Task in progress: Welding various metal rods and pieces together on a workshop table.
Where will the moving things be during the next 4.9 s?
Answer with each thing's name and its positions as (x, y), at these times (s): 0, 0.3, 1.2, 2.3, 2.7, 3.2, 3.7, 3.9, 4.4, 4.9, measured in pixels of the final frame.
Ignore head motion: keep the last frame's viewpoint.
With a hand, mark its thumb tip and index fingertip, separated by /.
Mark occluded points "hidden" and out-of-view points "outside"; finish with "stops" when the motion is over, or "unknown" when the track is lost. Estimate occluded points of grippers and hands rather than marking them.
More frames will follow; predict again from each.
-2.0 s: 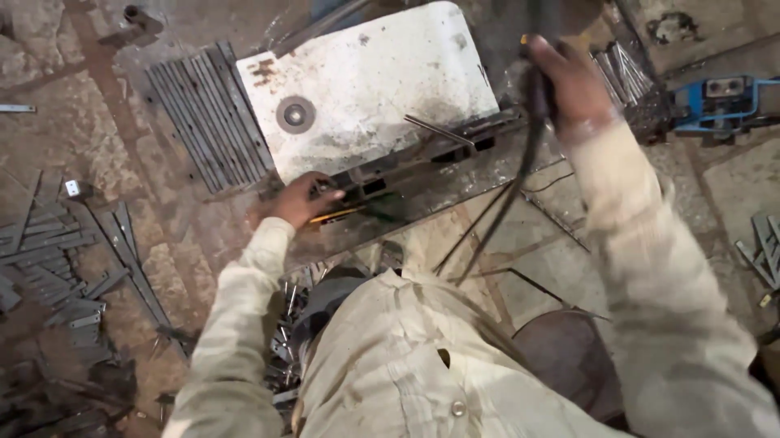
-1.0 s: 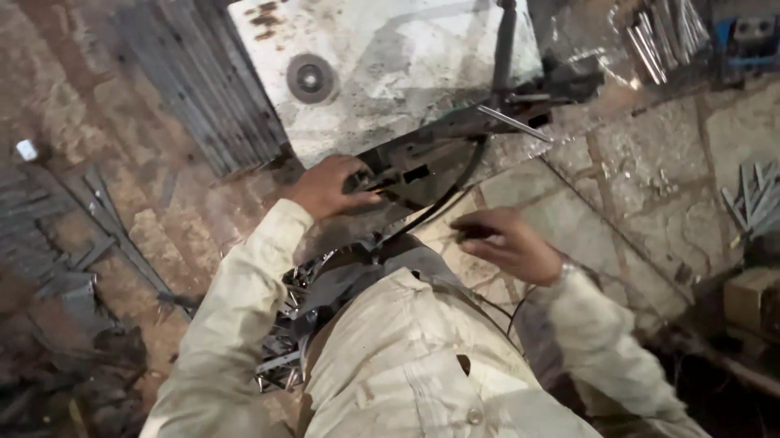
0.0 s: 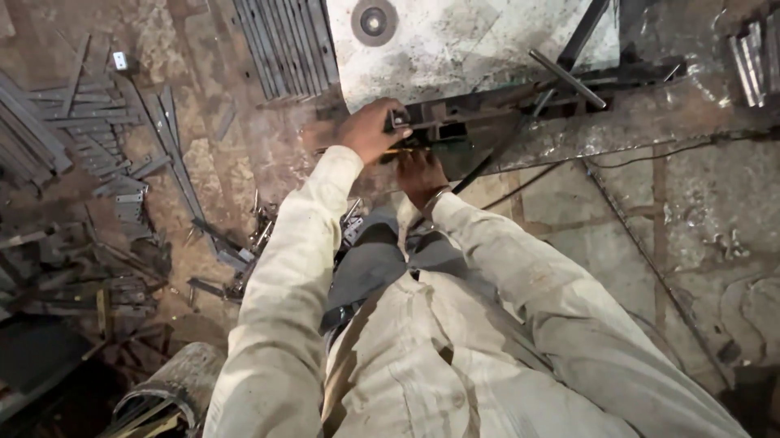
dark steel try square: (417, 148) (414, 182) (451, 155) (490, 240) (489, 242) (481, 240) (491, 204) (479, 165) (456, 150) (452, 145)
short steel pin: hidden hidden hidden (417, 119) (418, 103) (443, 144) (443, 143) (442, 142) (436, 141) (434, 137)
left hand: (407, 134)/(398, 111) (409, 135)/(405, 107) (408, 150)/(406, 117) (416, 122)/(416, 120) (418, 111)/(421, 102) (440, 154)/(451, 142) (435, 157)/(448, 141) (435, 157)/(445, 141) (436, 157)/(439, 146) (434, 154)/(446, 142)
right hand: (401, 172)/(401, 161) (408, 196)/(408, 167) (462, 168)/(465, 142) (489, 254)/(503, 231) (488, 255)/(502, 233) (478, 254)/(495, 234) (473, 203)/(506, 196) (464, 167)/(503, 156) (442, 151)/(468, 140) (440, 145)/(460, 136)

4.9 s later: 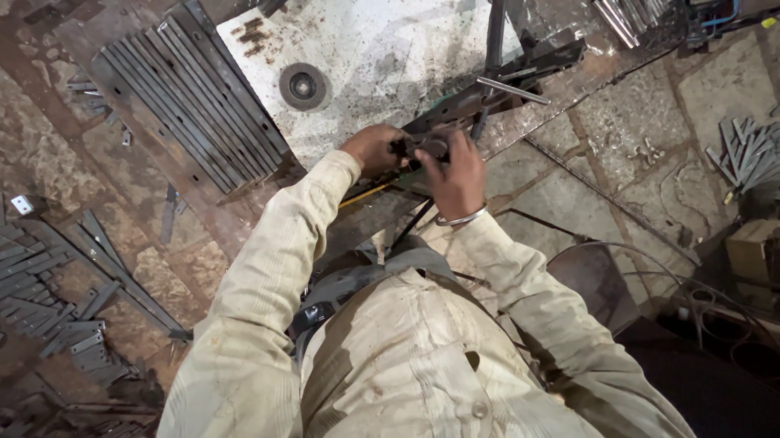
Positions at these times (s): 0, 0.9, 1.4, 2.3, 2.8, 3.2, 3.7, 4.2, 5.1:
black welding torch with cable: (494, 51) (494, 51) (494, 51) (494, 51) (549, 79) (730, 141) (728, 204) (556, 304) (434, 273)
dark steel try square: (430, 147) (439, 145) (429, 144) (419, 138) (425, 146) (411, 151) (415, 152) (449, 164) (459, 175)
left hand: (406, 163)/(411, 148) (402, 159)/(405, 143) (399, 156)/(399, 139) (418, 157)/(423, 123) (422, 170)/(425, 135) (412, 169)/(413, 143) (412, 166)/(410, 148) (426, 161)/(432, 154) (431, 167)/(436, 164)
right hand: (420, 152)/(435, 136) (439, 162)/(447, 137) (423, 147)/(437, 130) (495, 119)/(523, 113) (529, 125)/(539, 106) (705, 179)/(684, 158) outside/(702, 234) (579, 323)/(558, 287) (439, 298)/(455, 267)

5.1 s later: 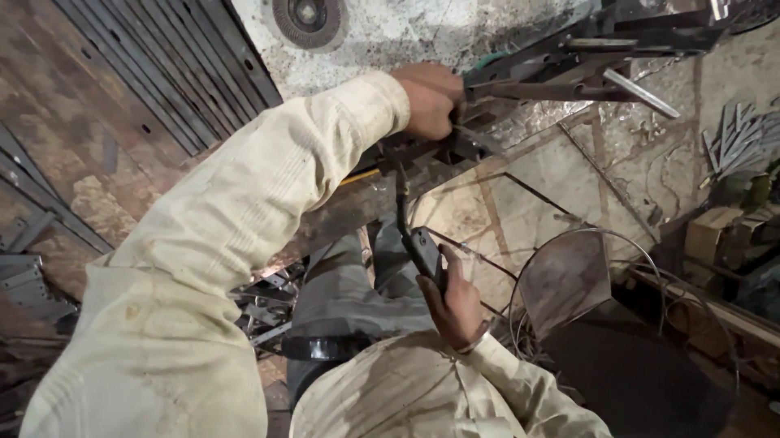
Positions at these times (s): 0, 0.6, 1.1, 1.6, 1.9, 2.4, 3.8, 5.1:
black welding torch with cable: (425, 255) (424, 239) (422, 237) (424, 236) (425, 234) (423, 232) (432, 249) (772, 241)
dark steel try square: (473, 140) (474, 144) (475, 144) (479, 143) (478, 137) (478, 134) (472, 133) (390, 113)
left hand: (442, 123)/(447, 120) (446, 125)/(446, 128) (444, 127)/(453, 124) (449, 126)/(446, 125) (448, 122)/(459, 119) (445, 116)/(436, 116) (438, 116)/(435, 110) (409, 16)/outside
right hand: (423, 278)/(444, 245) (422, 261)/(445, 237) (420, 261)/(444, 237) (421, 257)/(443, 234) (419, 253)/(441, 229) (421, 250)/(443, 226) (437, 268)/(447, 237) outside/(756, 269)

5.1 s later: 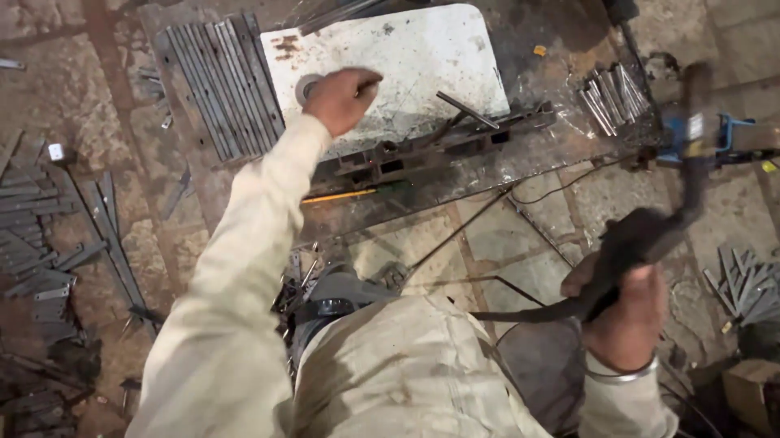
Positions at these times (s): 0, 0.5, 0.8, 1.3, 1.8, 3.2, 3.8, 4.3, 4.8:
black welding torch with cable: (634, 249) (486, 160) (421, 121) (339, 72) (334, 101) (331, 97) (326, 102) (328, 99) (318, 100)
left hand: (376, 92)/(379, 80) (373, 273)/(373, 268) (345, 237)/(349, 253) (322, 230)/(331, 241) (329, 228)/(321, 200) (330, 227)/(321, 191) (329, 223)/(316, 189) (329, 221)/(307, 184) (331, 219)/(319, 182)
right hand: (643, 270)/(608, 249) outside/(529, 13) unknown

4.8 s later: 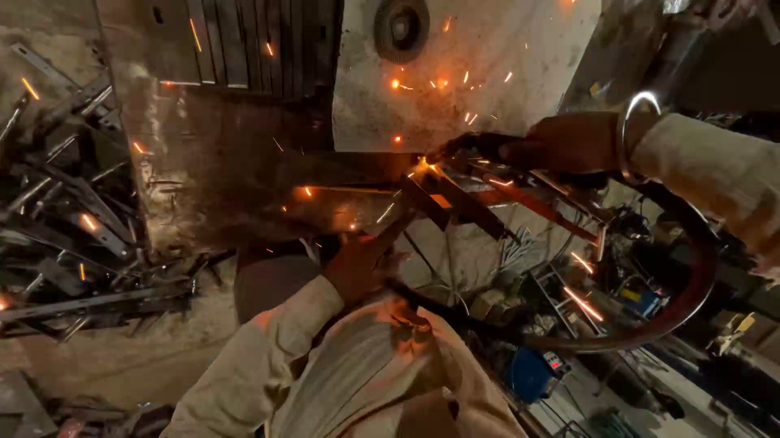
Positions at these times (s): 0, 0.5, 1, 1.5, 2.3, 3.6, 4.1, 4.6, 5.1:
black welding torch with cable: (500, 147) (500, 149) (497, 153) (571, 90) (433, 273) (362, 249) (367, 251) (371, 243) (375, 236)
left hand: (408, 260)/(411, 208) (409, 257)/(412, 206) (409, 260)/(409, 208) (395, 257)/(385, 203) (268, 178)/(259, 165) (366, 225)/(365, 223) (371, 227)/(365, 208) (389, 214)/(390, 187) (377, 212)/(369, 205)
right hand: (500, 150)/(545, 175) (498, 155)/(551, 180) (491, 160)/(541, 178) (531, 121)/(571, 153) (468, 310)/(441, 250) (363, 280)/(392, 241) (368, 279)/(394, 243) (374, 270)/(394, 231) (378, 261)/(396, 227)

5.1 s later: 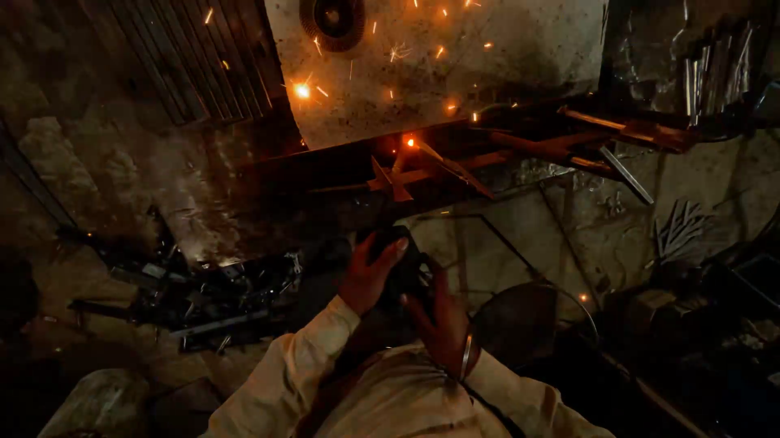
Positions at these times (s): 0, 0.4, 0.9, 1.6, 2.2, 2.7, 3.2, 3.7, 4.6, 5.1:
black welding torch with cable: (405, 268) hidden hidden (421, 266) (427, 267) (430, 269) hidden hidden (434, 293) hidden
left hand: (399, 245)/(400, 239) (399, 243)/(404, 234) (403, 255)/(408, 241) (410, 242)/(410, 231) (412, 241)/(409, 231) (415, 240)/(415, 229) (418, 241)/(400, 220) (417, 247)/(381, 208) (425, 280)/(431, 285) (459, 282)/(454, 269)
right hand: (405, 293)/(421, 253) (402, 298)/(422, 256) (413, 296)/(424, 256) (418, 291)/(429, 253) (429, 292)/(430, 257) (430, 289)/(432, 261) (460, 273)/(449, 268) (425, 291)/(432, 251) (455, 316)/(458, 276) (766, 390)/(746, 341)

